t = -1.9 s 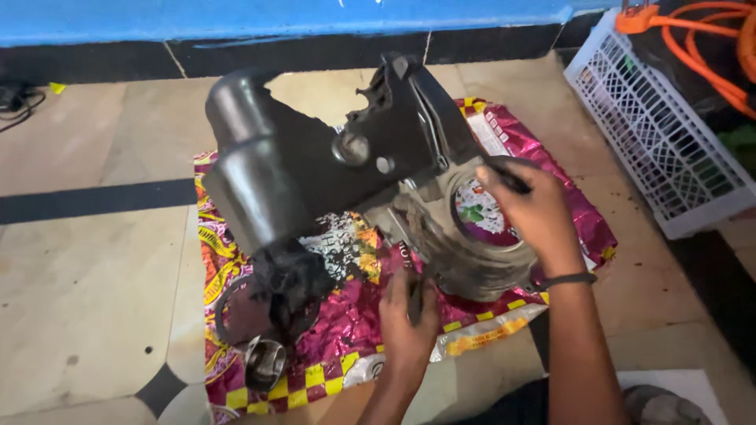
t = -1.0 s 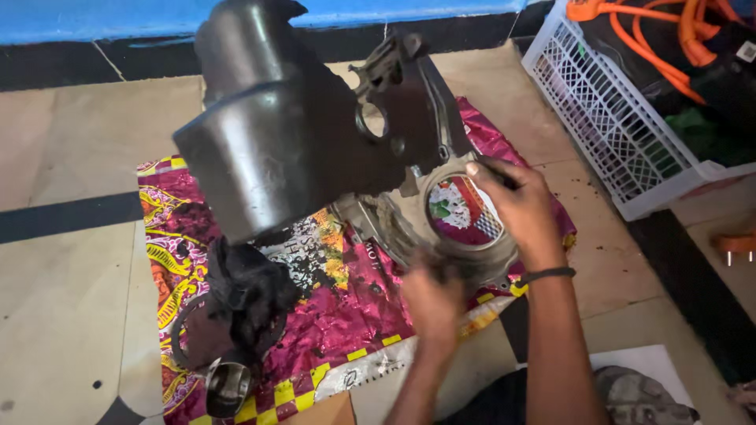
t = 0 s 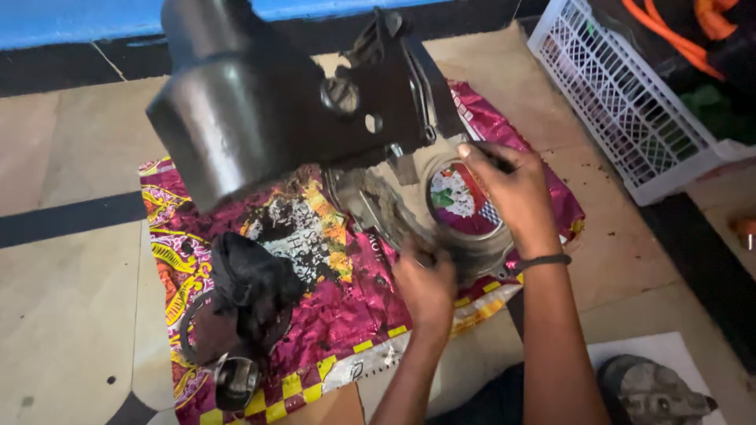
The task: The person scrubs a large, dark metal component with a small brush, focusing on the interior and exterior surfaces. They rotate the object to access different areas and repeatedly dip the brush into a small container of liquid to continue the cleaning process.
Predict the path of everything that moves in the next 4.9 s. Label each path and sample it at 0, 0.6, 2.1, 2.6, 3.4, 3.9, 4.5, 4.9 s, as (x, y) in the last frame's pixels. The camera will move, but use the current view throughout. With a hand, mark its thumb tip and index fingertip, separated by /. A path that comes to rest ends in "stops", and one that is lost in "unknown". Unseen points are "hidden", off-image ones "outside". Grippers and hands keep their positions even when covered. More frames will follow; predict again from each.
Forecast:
large dark engine cover with round opening: (360, 142) (405, 138) (445, 141) (448, 145) (440, 141) (437, 129) (436, 126) (439, 135)
small dark brush: (423, 255) (449, 242) (384, 213) (394, 213) (390, 207) (397, 226) (381, 141) (365, 166)
left hand: (438, 248)/(433, 249) (472, 240)/(463, 240) (380, 235)/(391, 210) (394, 226)/(398, 213) (393, 240)/(400, 218) (404, 251)/(406, 225) (385, 151)/(391, 137) (374, 186)/(384, 163)
right hand: (464, 153)/(468, 152) (485, 145)/(485, 157) (496, 170)/(488, 165) (490, 170)/(488, 170) (490, 168)/(486, 165) (486, 164)/(478, 162) stops

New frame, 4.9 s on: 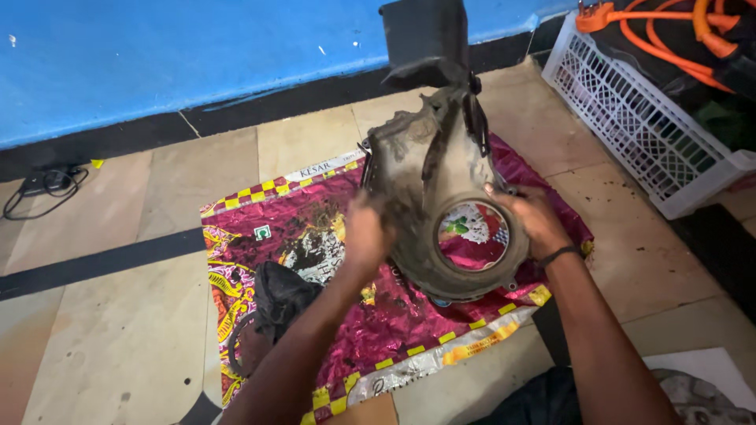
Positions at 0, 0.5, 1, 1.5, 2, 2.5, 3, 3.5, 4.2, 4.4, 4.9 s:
large dark engine cover with round opening: (446, 171) (443, 173) (445, 181) (444, 182) (434, 188) (441, 216) (440, 223) stops
small dark brush: (380, 203) (379, 204) (399, 223) (384, 202) (381, 207) (380, 229) (382, 213) (371, 220) (378, 199) (394, 217) (405, 223)
left hand: (389, 220)/(397, 199) (382, 228)/(387, 203) (400, 242)/(406, 215) (390, 206)/(391, 191) (384, 210)/(392, 192) (384, 227)/(389, 216) (388, 220)/(377, 204) (372, 223)/(374, 209) (377, 213)/(379, 202) (384, 227)/(380, 213) (397, 233)/(389, 219)
right hand: (489, 193)/(485, 199) (491, 191)/(487, 198) (489, 191)/(484, 197) (490, 194)/(485, 199) (490, 199)/(479, 206) (480, 216)/(480, 233) (476, 219)/(475, 232) (480, 221)/(479, 231) (476, 221)/(475, 231) stops

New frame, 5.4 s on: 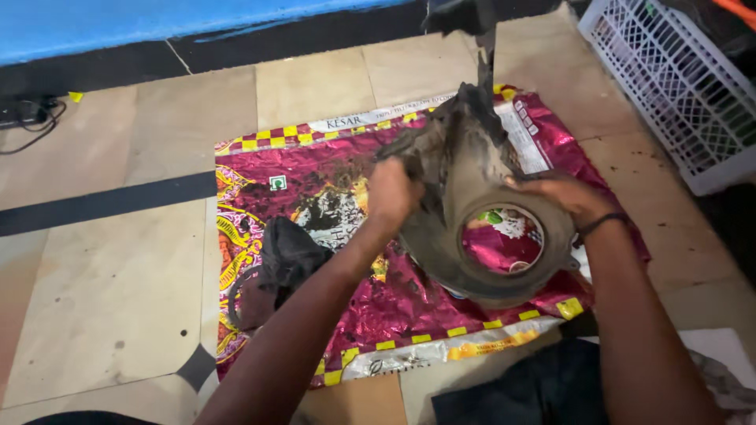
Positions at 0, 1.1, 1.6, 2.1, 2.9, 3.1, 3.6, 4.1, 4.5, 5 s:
small dark brush: (413, 170) (405, 178) (412, 179) (403, 170) (428, 196) (408, 180) (402, 177) (394, 179) (397, 175) (390, 163)
left hand: (425, 183)/(418, 180) (404, 187)/(402, 175) (410, 196)/(407, 183) (407, 182)/(410, 174) (426, 208)/(435, 187) (413, 190)/(420, 170) (409, 183)/(415, 167) (400, 177)/(395, 171) (401, 185)/(401, 178) (397, 178)/(398, 165)

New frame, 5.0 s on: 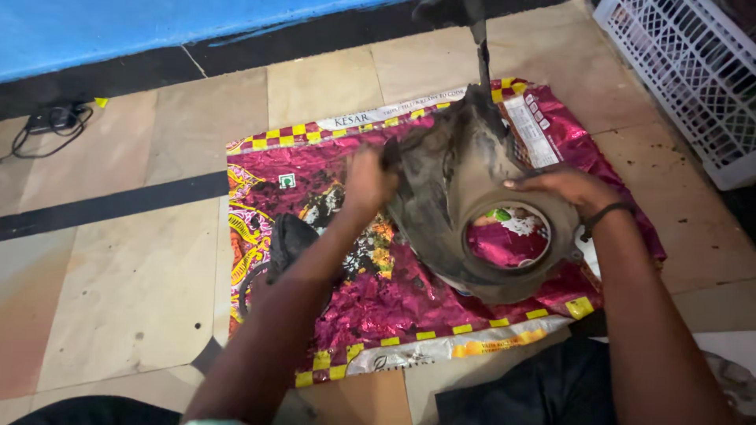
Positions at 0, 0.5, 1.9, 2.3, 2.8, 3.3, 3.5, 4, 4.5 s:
small dark brush: (392, 159) (431, 205) (404, 205) (408, 200) (433, 227) (403, 180) (403, 192) (431, 181) (457, 234)
left hand: (399, 174)/(400, 161) (429, 207)/(433, 190) (414, 208)/(415, 192) (411, 203)/(415, 193) (431, 241)/(438, 204) (406, 188)/(412, 175) (404, 197)/(408, 185) (430, 192)/(428, 176) (449, 255)/(447, 239)

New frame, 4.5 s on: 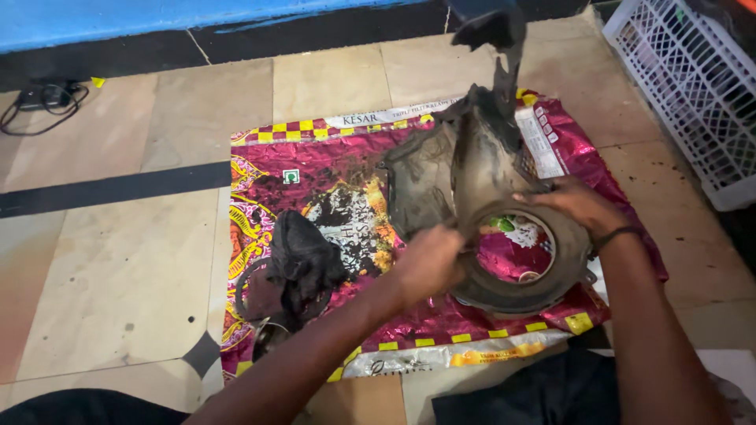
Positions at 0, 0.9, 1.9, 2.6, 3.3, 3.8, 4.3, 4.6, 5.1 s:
small dark brush: (462, 242) (461, 239) (457, 236) (446, 248) (482, 276) (452, 247) (479, 270) (465, 268) (482, 277)
left hand: (452, 263)/(451, 247) (460, 246)/(464, 233) (463, 247)/(465, 233) (455, 275)/(457, 258) (466, 301)/(472, 289) (458, 285)/(467, 266) (489, 292)/(494, 281) (470, 279)/(477, 271) (490, 291)/(498, 276)
right hand: (520, 201)/(514, 194) (518, 196)/(516, 185) (520, 193)/(518, 199) (518, 196)/(520, 186) (518, 197)/(518, 187) (518, 195)/(519, 188) (522, 198)/(523, 186) stops

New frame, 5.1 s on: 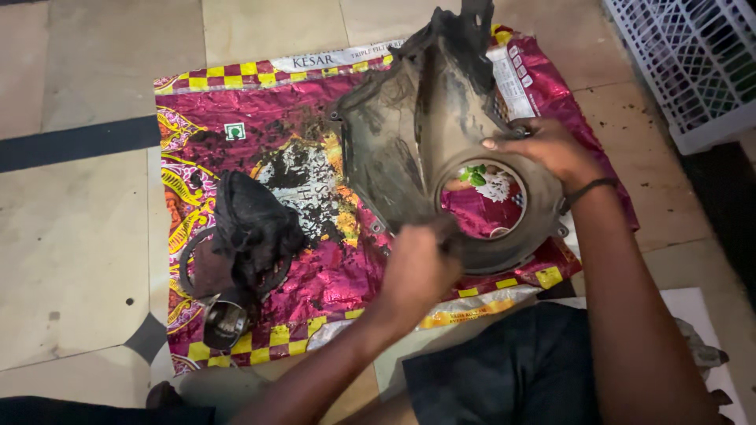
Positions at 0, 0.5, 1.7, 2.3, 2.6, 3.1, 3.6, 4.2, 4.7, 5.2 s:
large dark engine cover with round opening: (446, 136) (445, 133) (445, 132) (447, 135) (445, 132) (442, 134) (439, 136) (441, 138) (432, 130) (432, 118)
small dark brush: (446, 236) (476, 245) (473, 237) (458, 242) (462, 239) (441, 239) (466, 239) (398, 165) (383, 136) (374, 127)
left hand: (454, 251)/(462, 235) (472, 274)/(494, 241) (467, 269)/(485, 231) (469, 275)/(484, 236) (459, 281)/(482, 240) (454, 273)/(469, 233) (473, 261)/(490, 228) (409, 165)/(406, 157) (396, 143)/(401, 133) (384, 136)/(391, 125)
right hand: (490, 147)/(492, 131) (489, 147)/(492, 131) (490, 147)/(494, 131) (490, 149)/(494, 134) (488, 149)/(495, 132) (484, 149)/(498, 128) (491, 132)/(489, 135) (490, 125)/(484, 131) (499, 105)/(491, 115) (511, 113)/(503, 89)

